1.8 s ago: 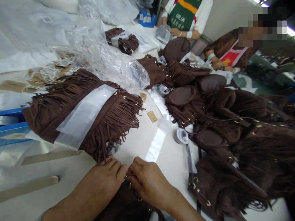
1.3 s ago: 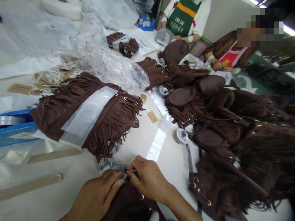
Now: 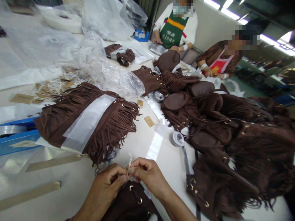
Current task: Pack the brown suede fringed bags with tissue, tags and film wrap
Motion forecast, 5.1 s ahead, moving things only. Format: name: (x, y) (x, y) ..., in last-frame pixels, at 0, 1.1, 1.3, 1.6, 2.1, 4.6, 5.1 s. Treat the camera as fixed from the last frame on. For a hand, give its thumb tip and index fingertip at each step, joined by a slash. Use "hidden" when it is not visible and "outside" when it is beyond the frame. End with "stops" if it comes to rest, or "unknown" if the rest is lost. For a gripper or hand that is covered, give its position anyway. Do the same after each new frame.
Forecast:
brown suede fringed bag: (130, 204) (131, 204) (134, 207) (134, 207) (133, 206) (131, 219) outside
kraft hang tag with white string: (127, 176) (126, 172) (126, 175) (121, 174) (119, 178) (99, 202) (99, 213)
coiled strap wrapped in film: hidden hidden hidden hidden hidden (102, 172) (106, 184)
left hand: (128, 175)/(126, 181) (128, 168)/(125, 178) (128, 173)/(125, 181) (123, 167)/(128, 168) (124, 173)/(126, 159) (97, 194)/(99, 185) (107, 189)/(105, 180)
right hand: (130, 169)/(129, 171) (132, 172)/(130, 177) (135, 170)/(133, 172) (139, 170)/(135, 165) (141, 175)/(131, 172) (111, 178)/(113, 168) (117, 198)/(109, 160)

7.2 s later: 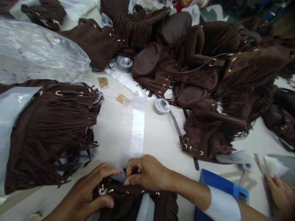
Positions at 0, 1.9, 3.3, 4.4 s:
brown suede fringed bag: (136, 206) (142, 216) outside outside
right hand: (125, 186)/(129, 178) (175, 184)/(162, 179) outside (151, 184)/(150, 182)

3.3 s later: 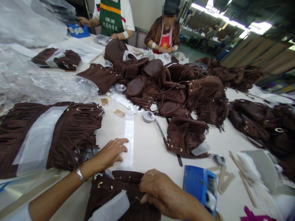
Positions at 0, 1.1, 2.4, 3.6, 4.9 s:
brown suede fringed bag: (124, 200) (123, 210) (118, 213) (119, 207) (116, 218)
left hand: (119, 157)/(125, 154) (129, 155)/(132, 153) outside/(94, 218) outside/(85, 218) outside/(79, 203)
right hand: (146, 198)/(153, 201) (140, 171)/(140, 171) (155, 205)/(153, 200) (153, 204)/(151, 203) outside

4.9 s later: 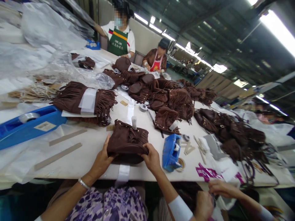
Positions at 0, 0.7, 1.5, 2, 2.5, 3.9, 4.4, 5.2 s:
left hand: (118, 151)/(108, 135) (116, 151)/(114, 138) (117, 150)/(113, 150) (117, 161)/(122, 156) (113, 161)/(120, 156) (111, 163)/(118, 160) (108, 156)/(104, 144) (119, 153)/(124, 150)
right hand: (143, 153)/(143, 150) (137, 156)/(132, 151) (131, 162)/(129, 155) (132, 163)/(130, 154) (102, 148)/(105, 135) (117, 129)/(115, 123) (128, 145)/(129, 137) (130, 145)/(130, 137)

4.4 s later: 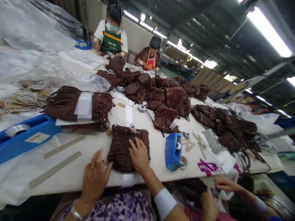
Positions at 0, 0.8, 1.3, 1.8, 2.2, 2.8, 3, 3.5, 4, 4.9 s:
left hand: (112, 162)/(106, 150) (122, 157)/(127, 154) (117, 147)/(122, 145) (122, 136)/(125, 132) (105, 131)/(106, 133) (110, 134)/(104, 136) (120, 140)/(123, 136) (143, 149)/(147, 142) (140, 150)/(143, 137) (141, 156)/(142, 138)
right hand: (131, 148)/(130, 139) (132, 148)/(132, 139) (133, 148)/(132, 139) (132, 148)/(131, 139) (132, 147)/(132, 139) (132, 148)/(132, 139) (132, 148)/(132, 139) (133, 149)/(134, 138) (159, 155)/(156, 149) (147, 157)/(150, 154)

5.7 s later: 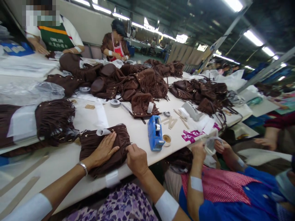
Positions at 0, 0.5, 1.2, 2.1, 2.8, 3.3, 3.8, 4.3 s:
left hand: (117, 148)/(117, 134) (117, 148)/(117, 134) (118, 148)/(117, 134) (88, 167)/(100, 155) (77, 172)/(89, 165) (111, 154)/(109, 140) (110, 154)/(109, 140) unknown
right hand: (130, 151)/(127, 151) (136, 156)/(134, 147) (127, 151)/(122, 145) (119, 146)/(112, 140) (118, 145)/(112, 140) (131, 137)/(128, 135) (116, 142)/(113, 137) (112, 147)/(108, 144)

